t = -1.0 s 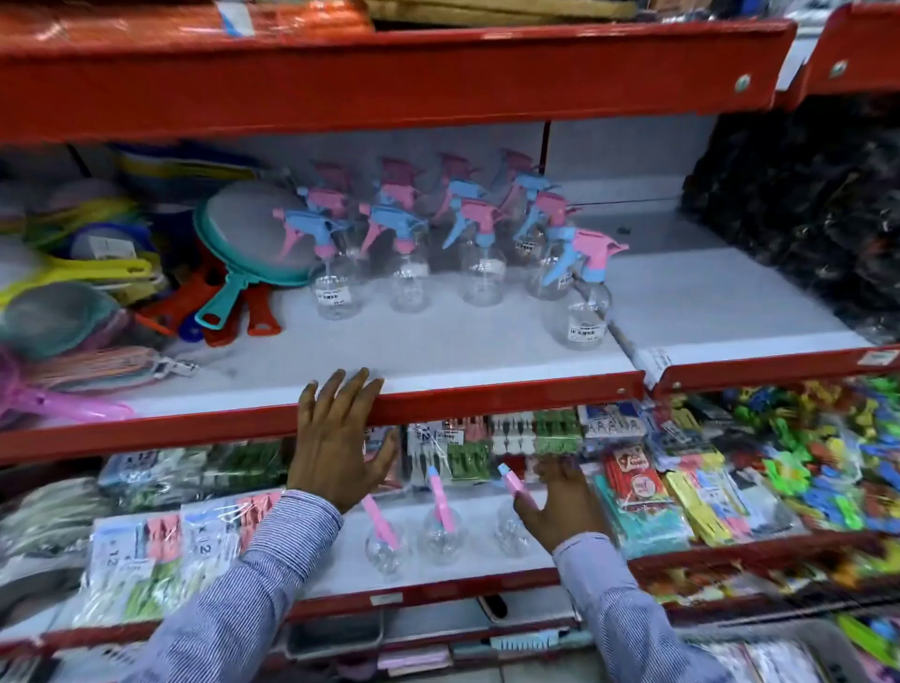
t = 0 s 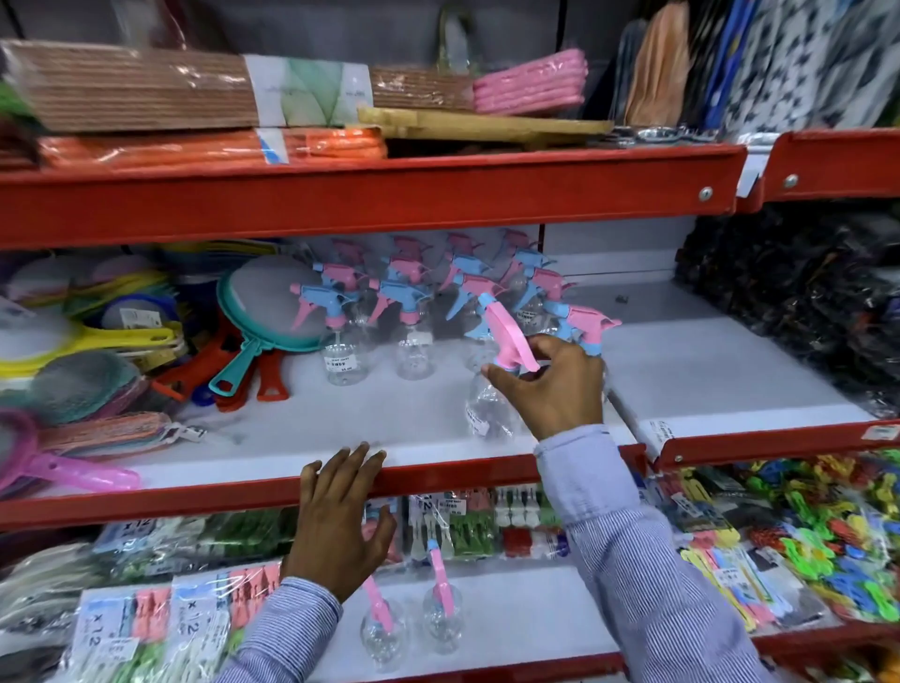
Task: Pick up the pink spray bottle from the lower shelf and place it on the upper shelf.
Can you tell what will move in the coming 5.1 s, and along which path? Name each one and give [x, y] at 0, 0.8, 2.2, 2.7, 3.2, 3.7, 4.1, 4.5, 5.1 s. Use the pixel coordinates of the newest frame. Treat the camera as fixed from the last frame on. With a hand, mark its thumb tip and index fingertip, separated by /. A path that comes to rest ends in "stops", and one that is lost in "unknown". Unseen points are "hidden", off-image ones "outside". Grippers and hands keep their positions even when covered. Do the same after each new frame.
clear spray bottle with pink head: [443, 601] [443, 601] [433, 595] [391, 418] [389, 379] stops
clear spray bottle with pink head: [382, 624] [382, 624] [382, 624] [382, 624] [382, 624] [382, 624] [382, 624] [382, 624] [383, 584]
left hand: [388, 515]/[381, 459] [388, 518]/[383, 458] [346, 525]/[335, 458] [345, 529]/[337, 464] [343, 531]/[337, 463] [347, 530]/[340, 464] [345, 529]/[338, 463] [305, 521]/[297, 461] [263, 499]/[258, 445]
right hand: [486, 367]/[506, 357] [493, 358]/[549, 313] [430, 598]/[439, 584] [397, 407]/[406, 386] [393, 366]/[409, 352] [400, 363]/[439, 322] [403, 367]/[439, 321] [412, 480]/[421, 458] [377, 592]/[382, 571]

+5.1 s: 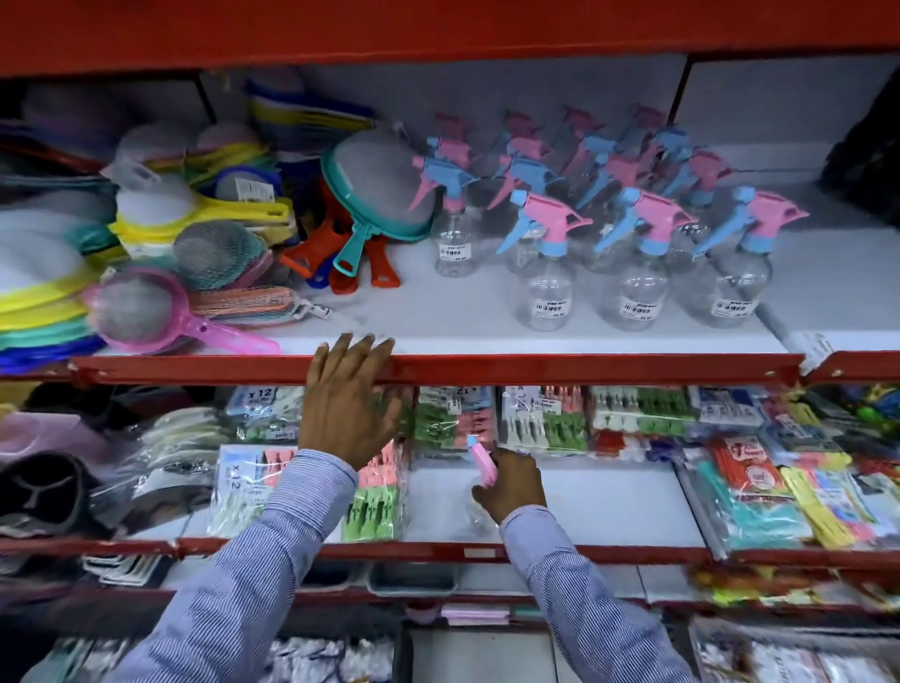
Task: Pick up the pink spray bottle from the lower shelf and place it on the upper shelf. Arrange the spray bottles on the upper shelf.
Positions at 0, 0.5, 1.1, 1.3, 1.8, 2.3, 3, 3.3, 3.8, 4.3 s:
clear spray bottle with pink head: [644, 263] [644, 263] [644, 263] [644, 263] [644, 263] [644, 263] [644, 263] [644, 263] [644, 263] [637, 290]
clear spray bottle with pink head: [548, 263] [548, 263] [548, 263] [548, 263] [548, 263] [548, 263] [548, 263] [541, 287] stops
clear spray bottle with pink head: [482, 486] [449, 344] [436, 285] [435, 285] [434, 286] [442, 291] stops
left hand: [396, 396]/[385, 346] [374, 418]/[372, 376] [375, 418]/[376, 368] [376, 421]/[377, 369] [381, 402]/[372, 358] [444, 338]/[427, 303] [468, 336]/[461, 322] [536, 331]/[517, 307] [529, 328]/[513, 303] [622, 332]/[588, 298]
right hand: [481, 492]/[483, 475] [436, 345]/[461, 323] [427, 271]/[462, 239] [432, 274]/[473, 230] [455, 313]/[480, 287] [463, 335]/[469, 314] [560, 351]/[561, 338] [558, 335]/[559, 307] [561, 331]/[566, 309] [645, 330]/[652, 304]

